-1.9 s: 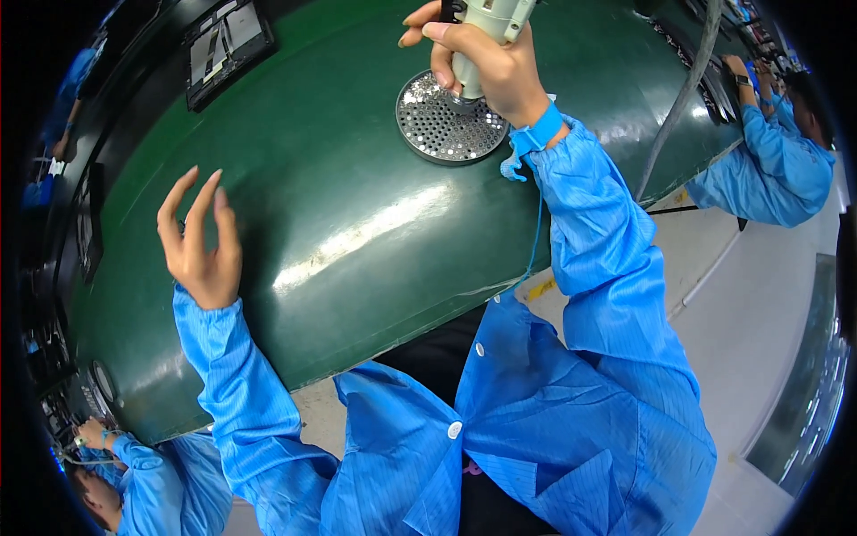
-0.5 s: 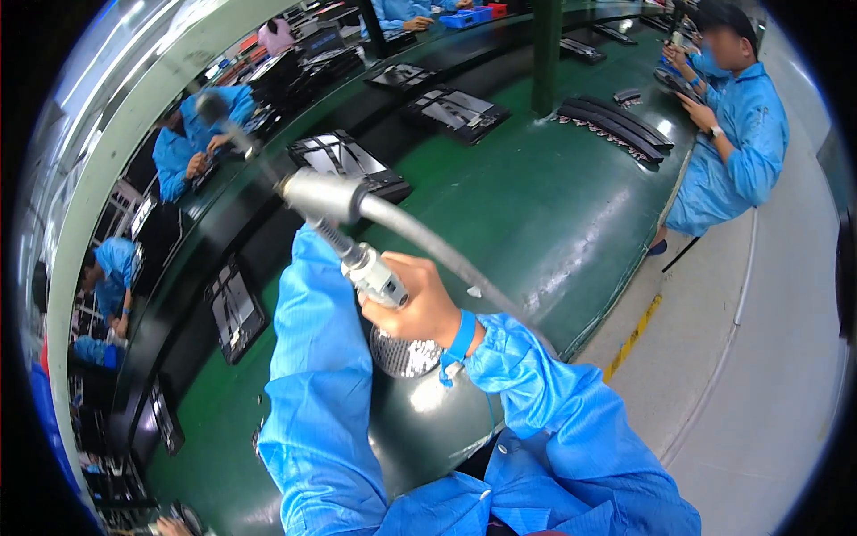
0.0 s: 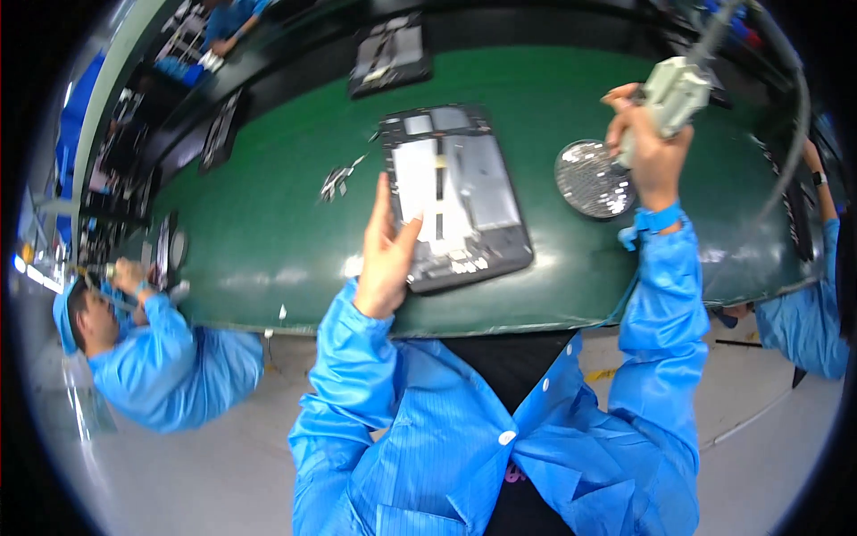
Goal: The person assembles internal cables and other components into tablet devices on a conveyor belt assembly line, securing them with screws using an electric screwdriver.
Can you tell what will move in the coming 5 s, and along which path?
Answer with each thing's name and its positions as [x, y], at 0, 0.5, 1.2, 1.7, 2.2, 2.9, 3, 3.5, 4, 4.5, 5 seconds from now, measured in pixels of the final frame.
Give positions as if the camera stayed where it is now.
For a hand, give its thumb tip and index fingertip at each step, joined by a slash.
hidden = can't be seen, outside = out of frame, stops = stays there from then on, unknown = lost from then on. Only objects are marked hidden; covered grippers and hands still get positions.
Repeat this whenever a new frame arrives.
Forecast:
pale green electric screwdriver: [666, 105] [628, 85] [574, 83] [586, 81] [558, 84] [578, 91] [569, 93] [561, 109] [511, 113] [432, 146] [426, 166]
open black tablet with silver panel: [453, 197] [478, 259] [478, 259] [478, 259] [478, 259] [478, 259] [478, 259] [478, 259] [500, 282] stops
small thin flex cable: hidden hidden [381, 160] hidden hidden hidden [404, 154] [420, 169] [449, 187] hidden hidden
left hand: [424, 216]/[389, 176] [378, 154]/[358, 159] [373, 144]/[380, 150] [382, 149]/[387, 144] [371, 153]/[375, 129] [381, 155]/[383, 141] [391, 163]/[395, 153] [406, 173]/[411, 167] [439, 196]/[446, 184] stops
right hand: [620, 101]/[613, 95] [577, 88]/[565, 80] [523, 87]/[514, 81] [518, 97]/[513, 92] [501, 102]/[499, 100] [523, 102]/[513, 91] [518, 98]/[509, 87] [520, 102]/[513, 90] [474, 100]/[463, 97] [394, 115]/[392, 126] [397, 119]/[394, 132]

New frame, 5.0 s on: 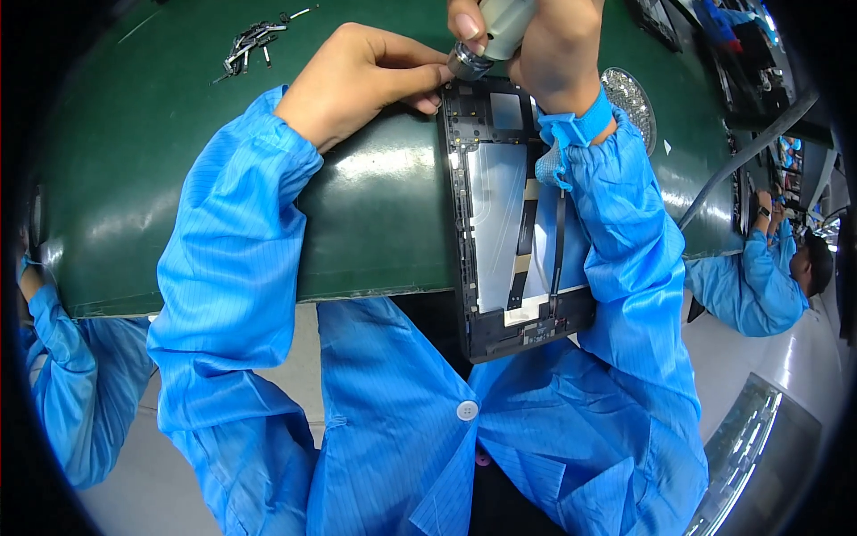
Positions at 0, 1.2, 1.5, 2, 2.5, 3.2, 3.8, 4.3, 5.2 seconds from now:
pale green electric screwdriver: [498, 24] outside outside outside [702, 61] [734, 103] [727, 102] [735, 105] [720, 109]
open black tablet with silver panel: [517, 218] [505, 229] [493, 237] [514, 236] [497, 131] outside outside stops
open black tablet with silver panel: [781, 90] [781, 90] [781, 90] [781, 90] [781, 90] [781, 90] outside [660, 87] [549, 161]
left hand: [444, 76]/[452, 70] [422, 80]/[426, 84] [412, 84]/[411, 90] [412, 132]/[400, 90] [462, 255]/[466, 191] outside outside [450, 45]/[442, 45] [262, 14]/[257, 11]
right hand: outside outside outside outside [699, 21]/[689, 8] [711, 83]/[706, 66] [704, 74]/[696, 65] [708, 79]/[698, 63] [701, 78]/[686, 64]

